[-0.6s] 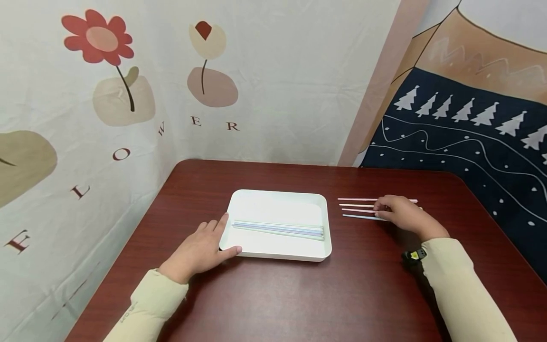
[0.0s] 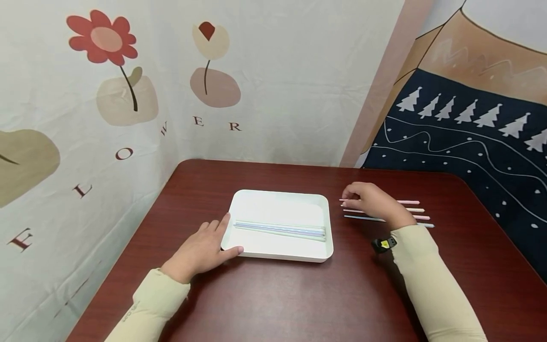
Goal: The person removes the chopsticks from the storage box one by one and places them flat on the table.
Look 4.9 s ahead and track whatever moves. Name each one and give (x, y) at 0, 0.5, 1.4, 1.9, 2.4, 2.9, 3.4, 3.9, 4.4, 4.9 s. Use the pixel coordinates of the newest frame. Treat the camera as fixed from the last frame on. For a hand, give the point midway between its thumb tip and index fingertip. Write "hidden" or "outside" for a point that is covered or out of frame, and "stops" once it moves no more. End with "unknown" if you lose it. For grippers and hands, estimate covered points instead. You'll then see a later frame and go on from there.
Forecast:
pale green chopstick: (280, 224) (280, 224) (280, 224) (280, 224) (280, 222) (279, 222) (279, 221) (279, 216) (280, 207) (297, 202)
right hand: (337, 203) (304, 202) (271, 223) (271, 225) (271, 223) (270, 222) (270, 223) (269, 217) (270, 208) (288, 203)

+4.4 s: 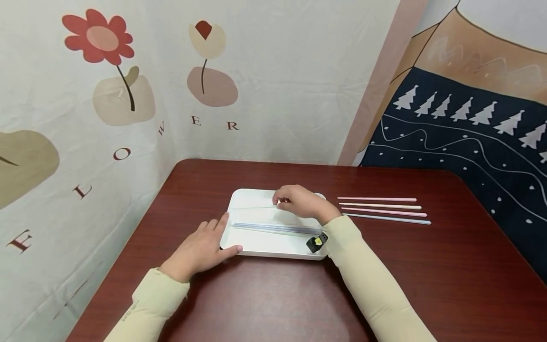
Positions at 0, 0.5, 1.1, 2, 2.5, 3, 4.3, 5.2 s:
pale green chopstick: (279, 206) (296, 201) (330, 204) (386, 219) (389, 223) (387, 224) (386, 225) (391, 226)
right hand: (269, 207) (286, 202) (324, 204) (380, 221) (382, 226) (380, 226) (375, 221) (316, 202)

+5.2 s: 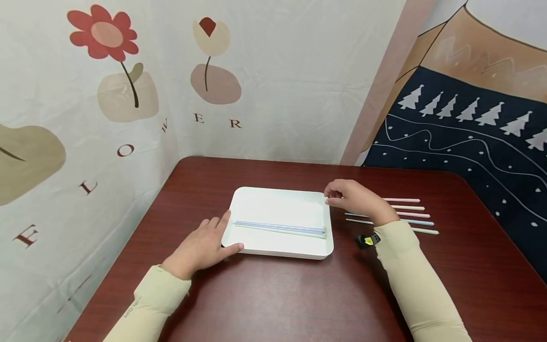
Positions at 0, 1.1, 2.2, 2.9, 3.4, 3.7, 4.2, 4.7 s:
cream yellow chopstick: (280, 223) (280, 223) (279, 223) (278, 219) (277, 218) (277, 212) (284, 203) (307, 201)
right hand: (318, 201) (270, 216) (270, 222) (269, 220) (269, 218) (268, 213) (276, 204) (298, 202)

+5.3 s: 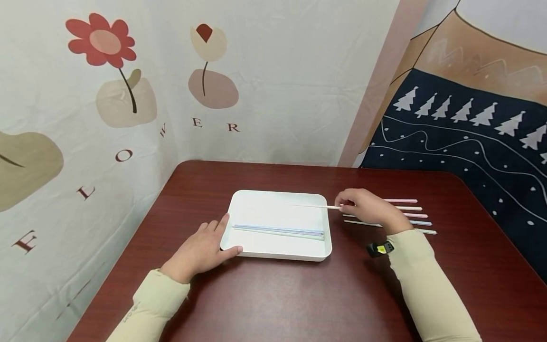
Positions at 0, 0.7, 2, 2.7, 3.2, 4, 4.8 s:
cream yellow chopstick: (339, 207) (379, 221) (388, 233) stops
right hand: (332, 209) (370, 222) (380, 235) (378, 231) (350, 218) (289, 214) (266, 226)

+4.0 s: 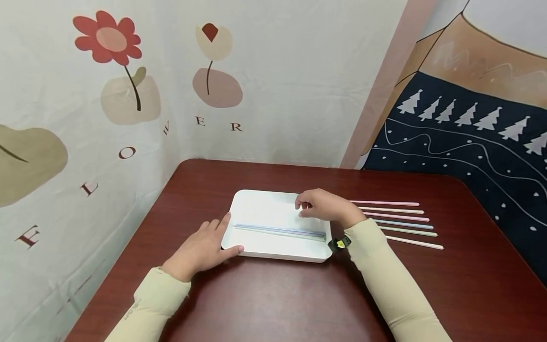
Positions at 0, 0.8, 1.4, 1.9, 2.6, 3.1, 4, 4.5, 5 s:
light blue chopstick: (279, 228) (279, 228) (278, 229) (278, 223) (277, 219) (278, 213) (332, 213) (381, 229) (392, 244)
right hand: (291, 214) (267, 226) (266, 228) (266, 223) (266, 219) (269, 213) (323, 213) (372, 231) (381, 243)

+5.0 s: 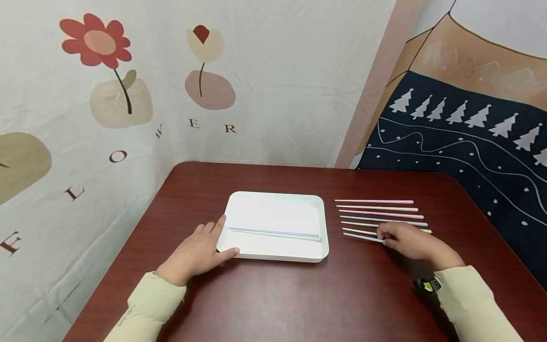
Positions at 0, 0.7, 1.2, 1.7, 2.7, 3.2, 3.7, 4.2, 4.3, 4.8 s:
right hand: (376, 242) (376, 243) (373, 242) (350, 226) (281, 215) (267, 228) (266, 233) (265, 229) stops

